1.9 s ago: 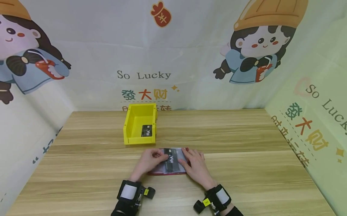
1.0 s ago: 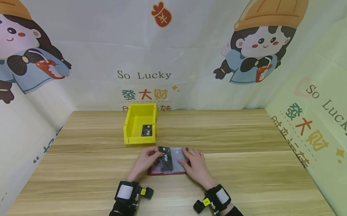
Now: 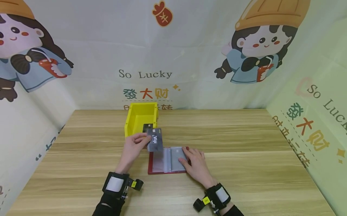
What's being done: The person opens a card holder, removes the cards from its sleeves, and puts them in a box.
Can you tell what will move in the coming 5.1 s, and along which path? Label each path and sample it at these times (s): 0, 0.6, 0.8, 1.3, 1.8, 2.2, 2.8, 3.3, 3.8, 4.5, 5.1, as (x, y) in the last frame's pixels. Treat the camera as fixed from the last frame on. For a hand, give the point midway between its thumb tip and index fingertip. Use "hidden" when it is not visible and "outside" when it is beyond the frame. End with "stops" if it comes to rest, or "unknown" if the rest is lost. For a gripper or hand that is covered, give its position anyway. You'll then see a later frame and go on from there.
black VIP card: (155, 140) (145, 132) (143, 131) (142, 127) (144, 123) (147, 125) (148, 126) (149, 127) stops
left hand: (148, 134) (138, 128) (135, 127) (136, 126) (139, 123) (141, 125) (143, 126) (146, 128) (146, 132) (148, 128) (157, 137)

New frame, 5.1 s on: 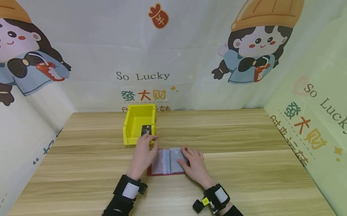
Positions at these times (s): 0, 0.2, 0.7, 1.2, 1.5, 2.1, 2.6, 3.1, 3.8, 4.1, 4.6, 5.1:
translucent card sleeve page: (177, 160) (177, 160) (177, 160) (177, 160) (177, 160) (177, 160) (177, 159) (176, 158) (173, 158) (170, 158) (166, 159) (162, 159)
left hand: (155, 138) (159, 146) (163, 155) (164, 157) (165, 157) (165, 158) (165, 158) (165, 157) (164, 153) (164, 149) (165, 148) (158, 149)
right hand: (175, 151) (175, 151) (175, 151) (175, 149) (173, 147) (172, 149) (174, 151) (175, 156) (175, 157) (172, 156) (168, 157) (165, 160)

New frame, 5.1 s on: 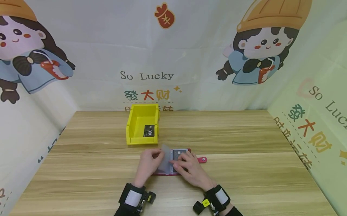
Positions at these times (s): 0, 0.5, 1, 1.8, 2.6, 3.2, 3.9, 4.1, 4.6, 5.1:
left hand: (161, 150) (157, 152) (154, 150) (166, 155) (168, 154) (169, 155) (169, 155) (169, 155) (168, 155) (166, 155)
right hand: (168, 160) (167, 162) (167, 162) (177, 151) stops

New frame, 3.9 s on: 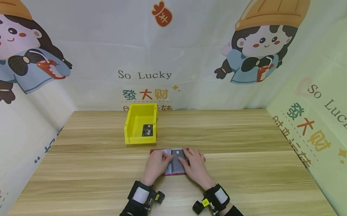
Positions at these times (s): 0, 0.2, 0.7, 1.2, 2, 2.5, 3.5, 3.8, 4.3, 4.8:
plain black chip card: (179, 161) (178, 161) (177, 161) (174, 161) (174, 161) (172, 161) (167, 160) (166, 160) (163, 158) (156, 152)
left hand: (168, 155) (168, 155) (166, 155) (164, 155) (167, 155) (165, 155) (160, 154) (161, 154) (158, 152) (151, 146)

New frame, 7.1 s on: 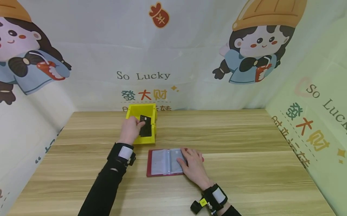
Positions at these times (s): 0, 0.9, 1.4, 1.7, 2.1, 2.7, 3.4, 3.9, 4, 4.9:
left hand: (141, 124) (144, 127) (145, 127) (145, 127) (146, 125) (160, 146) (166, 160) stops

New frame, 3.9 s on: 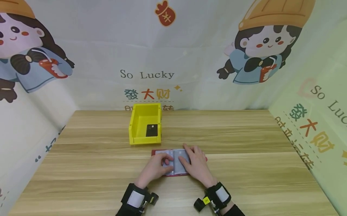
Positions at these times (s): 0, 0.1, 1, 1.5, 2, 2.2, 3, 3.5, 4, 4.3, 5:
translucent card sleeve page: (181, 161) (181, 161) (181, 160) (180, 159) (177, 159) (175, 159) (167, 159) (164, 162) stops
left hand: (169, 160) (169, 160) (169, 160) (168, 158) (168, 154) (168, 151) (165, 149) (159, 153) (155, 151) (154, 151) (167, 156)
right hand: (177, 148) (177, 148) (178, 151) (179, 155) (177, 156) (175, 157) (169, 160) (167, 161) (167, 162) (167, 161) (180, 152)

